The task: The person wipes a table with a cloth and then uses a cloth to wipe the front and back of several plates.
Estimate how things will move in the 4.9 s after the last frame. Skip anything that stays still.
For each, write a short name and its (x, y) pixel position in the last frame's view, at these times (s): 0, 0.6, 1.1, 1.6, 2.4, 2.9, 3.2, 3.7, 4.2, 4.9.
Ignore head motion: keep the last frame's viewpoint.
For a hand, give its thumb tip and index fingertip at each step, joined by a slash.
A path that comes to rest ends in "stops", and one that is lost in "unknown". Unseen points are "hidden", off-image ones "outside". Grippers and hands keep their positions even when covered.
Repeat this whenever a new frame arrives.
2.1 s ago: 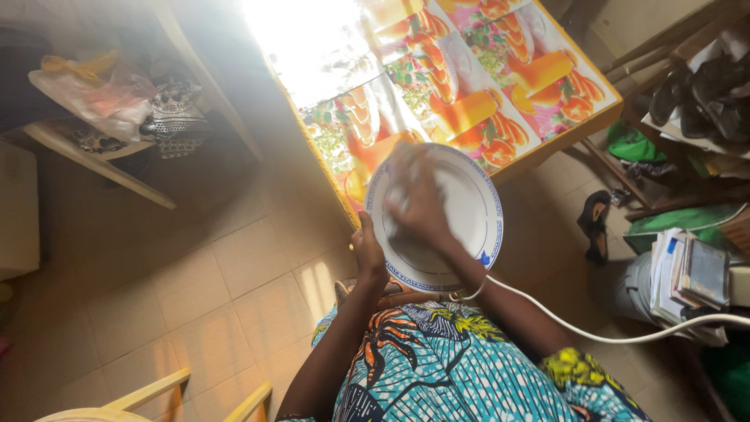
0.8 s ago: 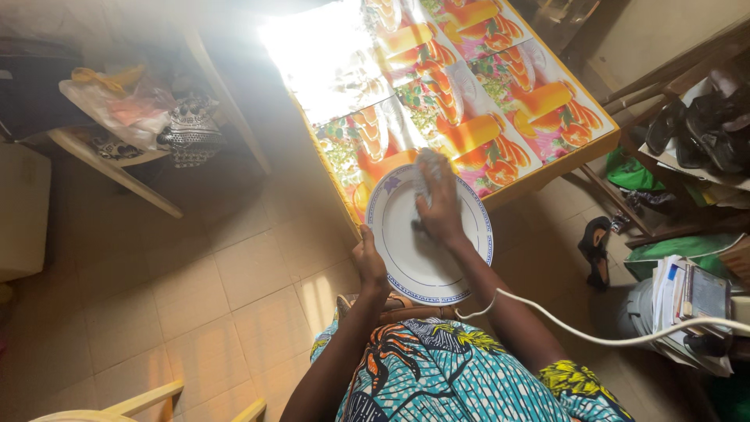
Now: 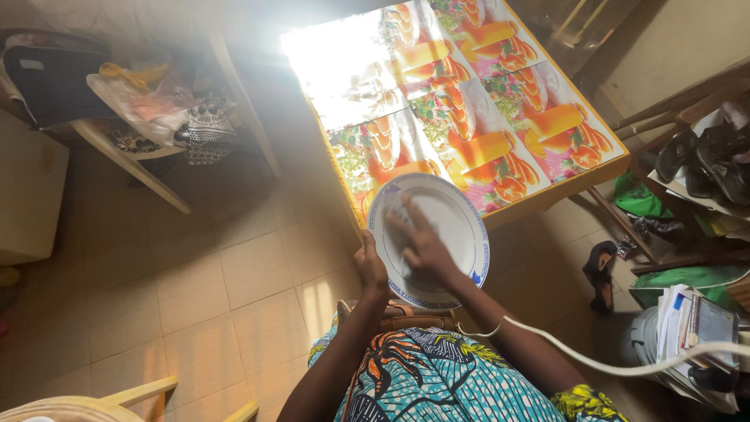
grey-blue cloth: (398, 223) (408, 179) (409, 183) (427, 176) (407, 207) (407, 205) (426, 187) (409, 196) (445, 175) (437, 173)
left hand: (364, 231)/(387, 231) (363, 234)/(386, 233) (363, 236)/(384, 235) (382, 235)/(396, 251) (410, 235)/(408, 230) (407, 240)/(410, 242) (403, 243)/(405, 249) (400, 240)/(398, 255) (408, 246)/(410, 247) (417, 250)/(420, 232)
right hand: (409, 252)/(392, 214) (405, 218)/(396, 177) (410, 214)/(398, 177) (426, 204)/(438, 152) (408, 212)/(402, 199) (407, 224)/(410, 190) (416, 196)/(424, 167) (402, 212)/(398, 187) (443, 166)/(440, 158) (442, 161)/(435, 153)

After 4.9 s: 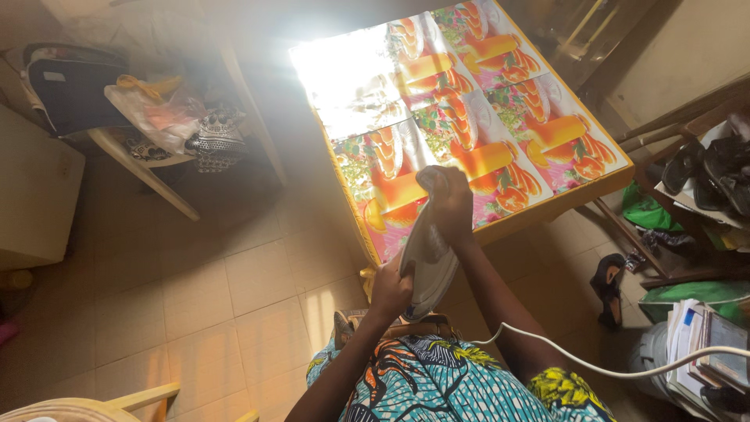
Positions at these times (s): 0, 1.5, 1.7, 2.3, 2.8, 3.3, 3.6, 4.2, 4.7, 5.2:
white plate with blue rim: (427, 258) (428, 198) (427, 195) (426, 200) (433, 191) (432, 194) (425, 195) (424, 193) (421, 199) (426, 191)
grey-blue cloth: (431, 188) (443, 152) (439, 152) (430, 177) (453, 180) (443, 164) (439, 171) (441, 181) (443, 193) (437, 157)
left hand: (413, 262)/(416, 246) (419, 223)/(419, 191) (420, 218)/(416, 188) (421, 214)/(416, 198) (427, 210)/(420, 185) (422, 210)/(425, 183) (421, 206)/(423, 187) (418, 205)/(413, 196) (413, 204)/(413, 194) (422, 202)/(423, 181)
right hand: (436, 176)/(430, 169) (444, 148)/(439, 147) (436, 155)/(434, 149) (428, 175)/(423, 171) (452, 146)/(442, 155) (446, 158)/(442, 150) (438, 160)/(434, 161) (443, 159)/(433, 166) (441, 161)/(431, 168) (439, 150)/(435, 148)

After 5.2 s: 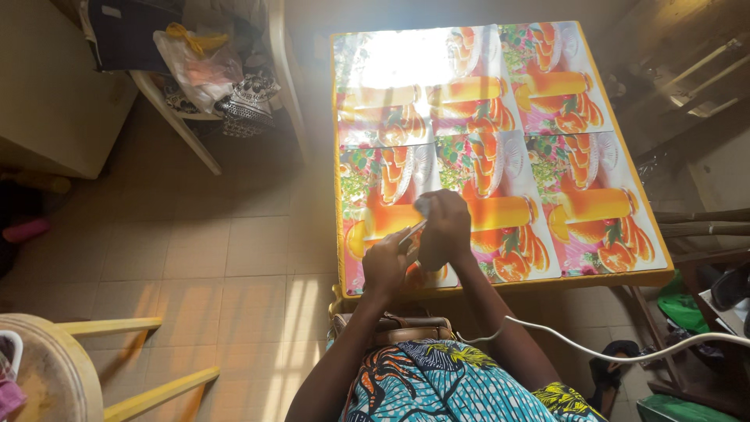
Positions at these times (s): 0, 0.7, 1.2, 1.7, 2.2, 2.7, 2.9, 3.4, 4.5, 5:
white plate with blue rim: (408, 240) (406, 237) (411, 241) (409, 241) (406, 236) (413, 241) (416, 237) (412, 242) (415, 247) (428, 233)
grey-blue cloth: (423, 213) (431, 223) (423, 225) (409, 227) (407, 223) (417, 217) (421, 214) (415, 227) (421, 218) (446, 228)
left hand: (399, 251)/(408, 228) (382, 255)/(395, 229) (404, 249)/(405, 234) (407, 251)/(411, 238) (403, 246)/(403, 236) (414, 247)/(415, 229) (407, 252)/(417, 227) (405, 244)/(408, 231) (424, 255)/(419, 228) (414, 251)/(418, 226)
right hand: (427, 208)/(426, 202) (440, 193)/(433, 194) (437, 213)/(429, 215) (411, 221)/(409, 223) (412, 219)/(409, 222) (418, 216)/(419, 218) (431, 203)/(424, 205) (419, 222)/(415, 222) (431, 212)/(426, 214) (459, 201)/(449, 202)

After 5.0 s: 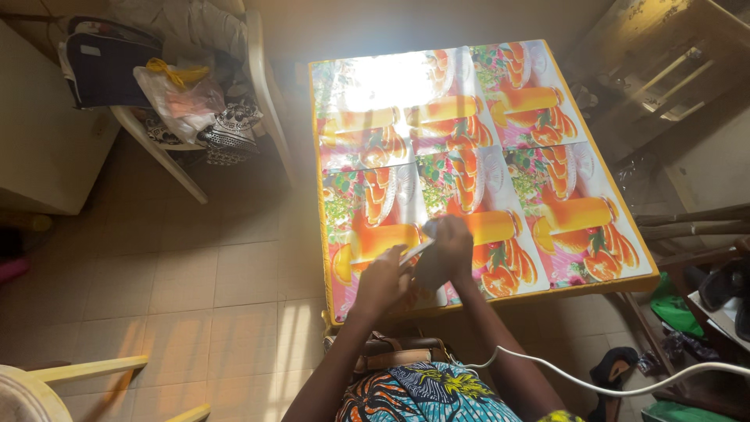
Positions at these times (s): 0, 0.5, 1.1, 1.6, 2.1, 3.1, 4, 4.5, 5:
white plate with blue rim: (414, 256) (406, 258) (402, 258) (405, 254) (388, 246) (416, 268) (418, 274) (428, 276) (393, 243)
grey-blue cloth: (431, 250) (418, 251) (416, 236) (425, 238) (423, 262) (399, 226) (382, 251) (376, 260) (366, 294)
left hand: (401, 274)/(404, 249) (394, 270)/(397, 257) (391, 276)/(398, 251) (385, 280)/(391, 253) (353, 255)/(358, 260) (360, 266)/(371, 265) (366, 265)/(378, 267) (360, 261)/(377, 280) (336, 260)/(356, 249)
right hand: (442, 222)/(432, 224) (430, 227)/(421, 228) (417, 230)/(415, 229) (438, 208)/(426, 213) (416, 251)/(446, 232) (397, 218)/(405, 187) (381, 255)/(389, 219) (378, 257)/(377, 225) (368, 305)/(353, 276)

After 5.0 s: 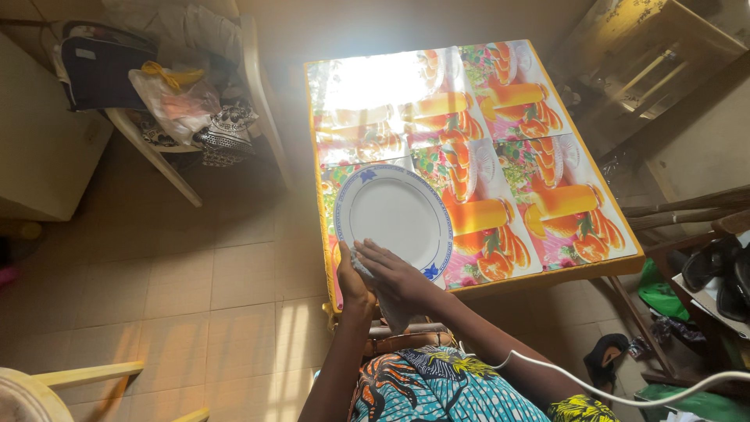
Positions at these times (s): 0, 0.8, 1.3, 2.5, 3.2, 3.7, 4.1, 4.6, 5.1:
white plate with blue rim: (394, 229) (425, 241) (412, 247) (420, 247) (415, 244) (409, 240) (411, 248) (416, 258) (415, 257)
grey-blue cloth: (370, 272) (429, 231) (440, 240) (405, 240) (398, 263) (397, 287) (391, 258) (405, 246) (426, 243)
left hand: (339, 246)/(358, 235) (389, 243)/(391, 245) (373, 245)/(376, 243) (380, 244)/(385, 245) (375, 243)/(382, 245) (365, 240)/(378, 244) (368, 244)/(380, 248) (378, 254)/(388, 268) (378, 255)/(387, 267)
right hand: (373, 283)/(358, 255) (433, 212)/(440, 183) (445, 221)/(452, 195) (397, 232)/(398, 217) (403, 254)/(397, 224) (395, 270)/(385, 251) (396, 244)/(391, 224) (410, 228)/(406, 213) (432, 224)/(430, 209)

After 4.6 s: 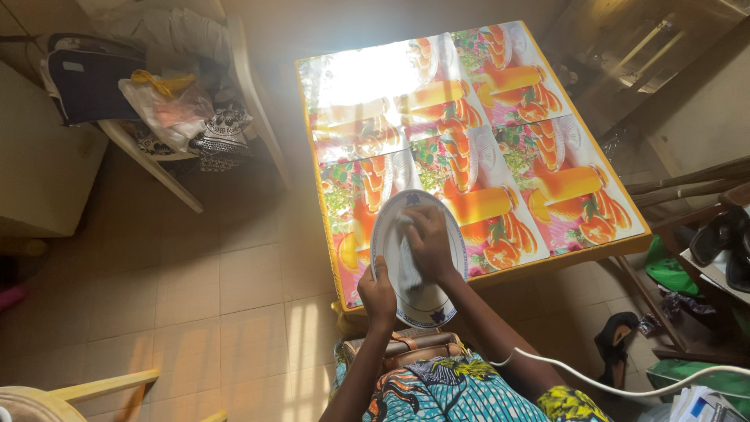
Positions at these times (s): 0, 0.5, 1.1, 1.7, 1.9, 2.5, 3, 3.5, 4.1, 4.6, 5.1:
white plate with blue rim: (418, 258) (417, 258) (390, 234) (399, 244) (398, 242) (412, 248) (417, 255) (405, 251) (417, 257) (411, 250) (389, 242)
grey-blue cloth: (407, 249) (428, 242) (408, 289) (398, 292) (421, 286) (419, 240) (405, 242) (430, 243) (417, 215) (375, 253) (444, 247)
left hand: (380, 257)/(390, 270) (380, 259)/(390, 270) (348, 256)/(367, 258) (352, 257)/(369, 258) (356, 253)/(374, 257) (375, 257)/(388, 264) (374, 259)/(387, 266) (357, 256)/(375, 256) (370, 256)/(383, 254) (358, 250)/(369, 244) (340, 250)/(356, 244)
right hand: (410, 230)/(405, 215) (432, 223)/(429, 207) (407, 286)/(396, 267) (388, 286)/(381, 271) (422, 288)/(407, 279) (426, 228)/(413, 210) (409, 230)/(404, 207) (429, 223)/(430, 201) (422, 209)/(421, 176) (386, 263)/(372, 227) (445, 237)/(437, 214)

